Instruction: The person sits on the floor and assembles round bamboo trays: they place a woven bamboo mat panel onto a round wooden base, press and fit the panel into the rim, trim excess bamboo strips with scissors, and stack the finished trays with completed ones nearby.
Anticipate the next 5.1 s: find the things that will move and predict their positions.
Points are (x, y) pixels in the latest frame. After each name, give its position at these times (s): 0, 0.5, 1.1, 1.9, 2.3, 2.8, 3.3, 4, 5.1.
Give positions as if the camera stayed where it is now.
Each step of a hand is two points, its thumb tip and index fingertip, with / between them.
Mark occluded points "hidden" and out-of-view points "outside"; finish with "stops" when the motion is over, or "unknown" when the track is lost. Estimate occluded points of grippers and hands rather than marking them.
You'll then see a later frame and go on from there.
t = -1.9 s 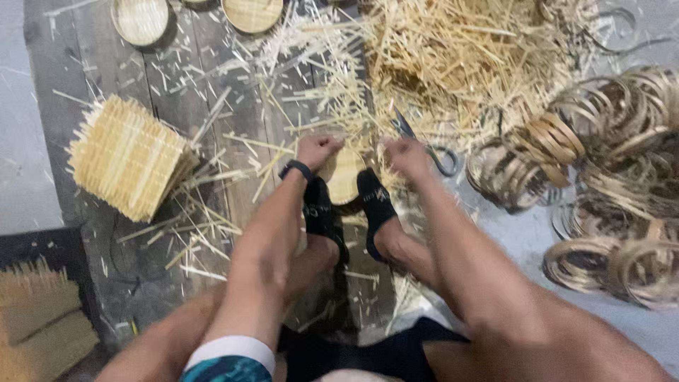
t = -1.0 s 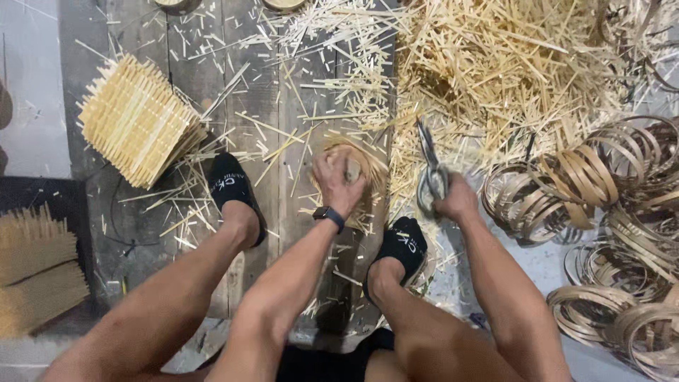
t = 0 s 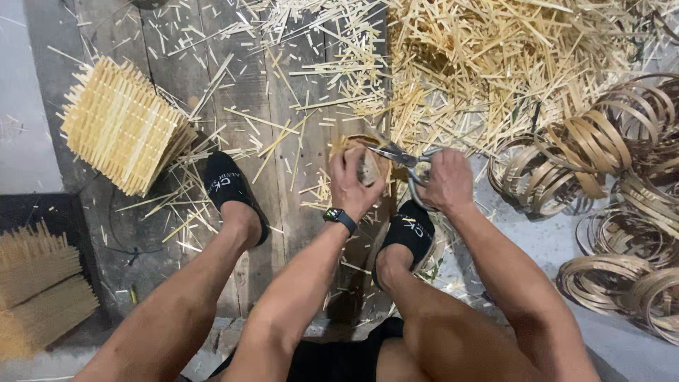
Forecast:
large metal scissors: (408, 162) (403, 157) (412, 162) (410, 168) (414, 174) (421, 169) (411, 165) (444, 137) (447, 140)
round wooden base with block foot: (363, 164) (363, 166) (359, 169) (353, 168) (351, 166) (352, 166) (358, 169) (357, 172) (357, 179)
round woven bamboo tray with rim: (361, 167) (361, 167) (357, 170) (351, 168) (350, 166) (351, 167) (358, 170) (355, 173) (355, 180)
left hand: (380, 174)/(358, 146) (377, 183)/(367, 147) (358, 186)/(362, 151) (352, 188)/(358, 158) (355, 182)/(348, 148) (356, 179)/(338, 151) (377, 184)/(363, 154) (339, 151)/(336, 149) (337, 186)/(341, 187)
right hand: (421, 178)/(438, 167) (422, 173)/(438, 158) (422, 175)/(440, 161) (428, 172)/(432, 162) (421, 181)/(434, 172) (424, 185)/(447, 163) (420, 180)/(439, 164) (426, 175)/(442, 161) (380, 188)/(382, 192)

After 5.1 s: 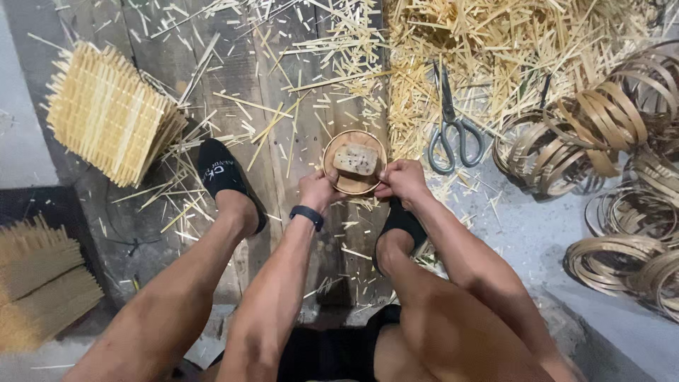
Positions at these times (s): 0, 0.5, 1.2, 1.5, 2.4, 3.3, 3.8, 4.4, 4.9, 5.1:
round wooden base with block foot: (355, 162) (371, 158) (384, 165) (370, 164) (338, 153) (332, 157) hidden hidden hidden hidden
round woven bamboo tray with rim: (354, 163) (363, 149) (295, 88) hidden hidden hidden hidden hidden hidden hidden
woven bamboo mat panel: (107, 114) (107, 114) (107, 114) (107, 114) (92, 97) (245, 88) (340, 155) (345, 163) stops
small stack of woven bamboo mats: hidden hidden hidden hidden (113, 101) (185, 110) stops
bundle of bamboo rings: (565, 138) (565, 138) (565, 138) (565, 138) (565, 138) (565, 138) (565, 138) (566, 149) (564, 161) (558, 171)
left hand: (335, 170)/(339, 171) (354, 141)/(355, 131) (248, 69)/(269, 79) (312, 103)/(321, 115) (153, 128)/(144, 131) (281, 135)/(283, 129) (319, 152)/(311, 146) (287, 157)/(271, 144) (259, 148)/(248, 140) (254, 148)/(244, 140)
right hand: (379, 171)/(382, 176) (366, 168)/(377, 158) (400, 164)/(395, 160) (385, 165)/(379, 157) (374, 159)/(370, 159) (410, 138)/(389, 142) (377, 153)/(387, 157) (578, 168)/(599, 167) (585, 159)/(579, 160) (546, 197)/(548, 197)

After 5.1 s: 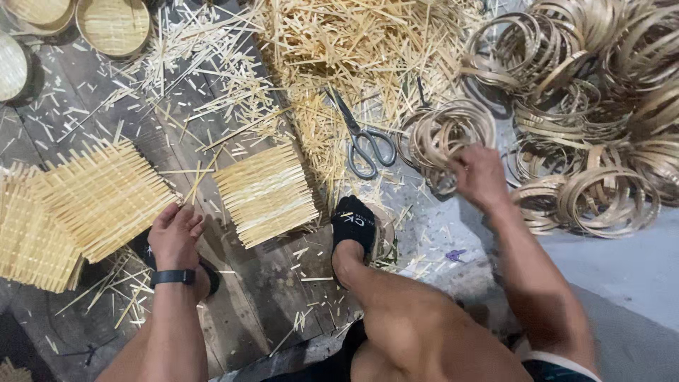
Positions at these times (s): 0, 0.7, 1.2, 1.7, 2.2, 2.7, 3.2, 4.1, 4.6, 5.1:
thin bamboo rim ring: hidden (458, 152) (451, 122) (309, 187) (269, 206) (250, 176) (248, 164) (275, 181) stops
left hand: (188, 209)/(178, 204) (183, 204)/(170, 200) (349, 180)/(339, 152) (244, 166)/(271, 169) (163, 127)/(218, 176) (185, 141)/(196, 152) (194, 142)/(200, 163) (245, 187)/(237, 184) (249, 182)/(243, 179) (250, 183)/(243, 180)
right hand: (451, 164)/(453, 164) (480, 139)/(487, 136) (447, 133)/(451, 121) (273, 158)/(269, 139) (212, 186)/(213, 177) (264, 117)/(267, 144) (274, 133)/(278, 147) (298, 164)/(301, 156) (296, 162)/(300, 155) (292, 164)/(296, 157)

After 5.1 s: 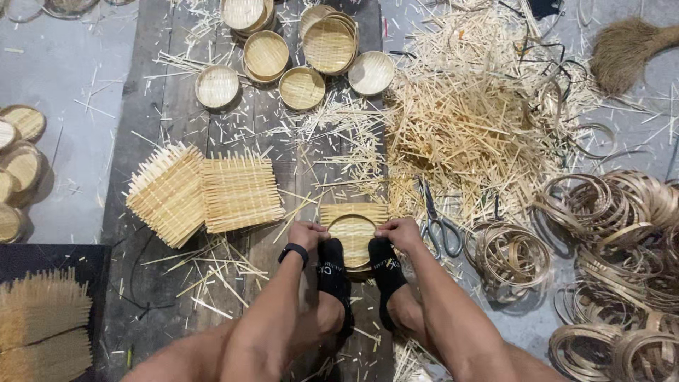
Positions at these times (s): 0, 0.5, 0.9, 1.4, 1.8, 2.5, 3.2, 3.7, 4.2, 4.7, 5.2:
large metal scissors: (435, 221) (435, 221) (435, 221) (435, 221) (435, 221) (433, 243) (408, 233) stops
round wooden base with block foot: hidden hidden hidden hidden (347, 229) (359, 237) stops
woven bamboo mat panel: (353, 235) (363, 238) (360, 239) (360, 242) (352, 237) (363, 228) stops
left hand: (330, 233)/(325, 228) (359, 218)/(360, 217) (365, 217)/(356, 220) (365, 228)/(360, 217) (350, 257)/(356, 247) (371, 255)/(369, 233) (368, 255)/(363, 224) (366, 251)/(353, 222) (357, 254)/(365, 225) (372, 261)/(372, 233) (376, 260)/(380, 245)
right hand: (372, 230)/(376, 226) (348, 265)/(348, 281) (374, 246)/(376, 251) (389, 227)/(395, 225) (455, 241)/(460, 237) (423, 277)/(433, 271) (416, 256)/(430, 242) (412, 255)/(428, 235) (416, 246)/(424, 235) (422, 252)/(433, 241) (417, 253)/(433, 242)

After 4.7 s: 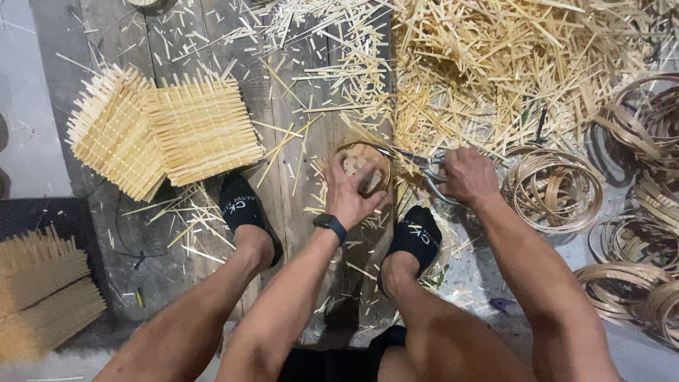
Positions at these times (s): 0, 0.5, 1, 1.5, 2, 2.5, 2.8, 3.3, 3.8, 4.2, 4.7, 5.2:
large metal scissors: (422, 164) (417, 161) (408, 162) (410, 161) (416, 165) (408, 166) (489, 134) (486, 135) (449, 153) stops
round wooden base with block foot: (361, 170) (359, 168) (358, 170) (360, 171) (361, 175) (360, 176) (356, 172) (354, 172) (358, 179) (368, 195) (368, 168) (366, 172)
woven bamboo mat panel: (361, 170) (359, 169) (358, 171) (360, 172) (361, 176) (360, 177) (355, 173) (354, 173) (358, 180) (369, 195) (367, 172) (366, 174)
thin bamboo rim ring: (361, 170) (359, 168) (358, 170) (360, 171) (361, 175) (360, 176) (356, 172) (354, 171) (358, 179) (369, 194) (367, 172) (366, 173)
left hand: (375, 194)/(374, 161) (379, 192)/(385, 175) (366, 192)/(367, 153) (363, 195)/(375, 156) (361, 198)/(379, 175) (355, 199)/(376, 184) (360, 194)/(361, 155) (366, 194)/(357, 152) (344, 152)/(337, 148) (368, 156)/(364, 154) (342, 146)/(344, 158) (348, 177)/(353, 177)
right hand: (438, 177)/(452, 164) (432, 179)/(452, 164) (420, 179)/(439, 159) (420, 181)/(444, 165) (427, 181)/(447, 169) (430, 176)/(439, 165) (488, 158)/(516, 165) (481, 141)/(498, 144) (433, 173)/(447, 173) (386, 174)/(388, 172) (392, 175)/(391, 175) (388, 177)/(391, 184)

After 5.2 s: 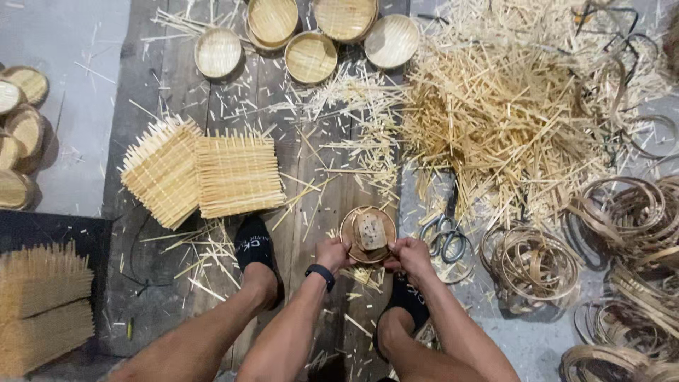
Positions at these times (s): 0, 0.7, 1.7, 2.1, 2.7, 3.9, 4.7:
round wooden base with block foot: (368, 233) (386, 242) (377, 235) (356, 231) (359, 227) hidden hidden
woven bamboo mat panel: hidden hidden (239, 171) (238, 170) (240, 135) (359, 235) (359, 235)
left hand: (352, 237)/(356, 238) (372, 219)/(373, 219) (367, 221)/(371, 229) (272, 197)/(282, 171) (260, 164)/(256, 158) (307, 231)/(295, 221) (388, 185)/(403, 197)
right hand: (388, 241)/(390, 248) (376, 249)/(385, 243) (401, 240)/(386, 232) (377, 239)/(375, 235) (403, 227)/(397, 227) (453, 262)/(459, 258) (441, 231)/(438, 219)

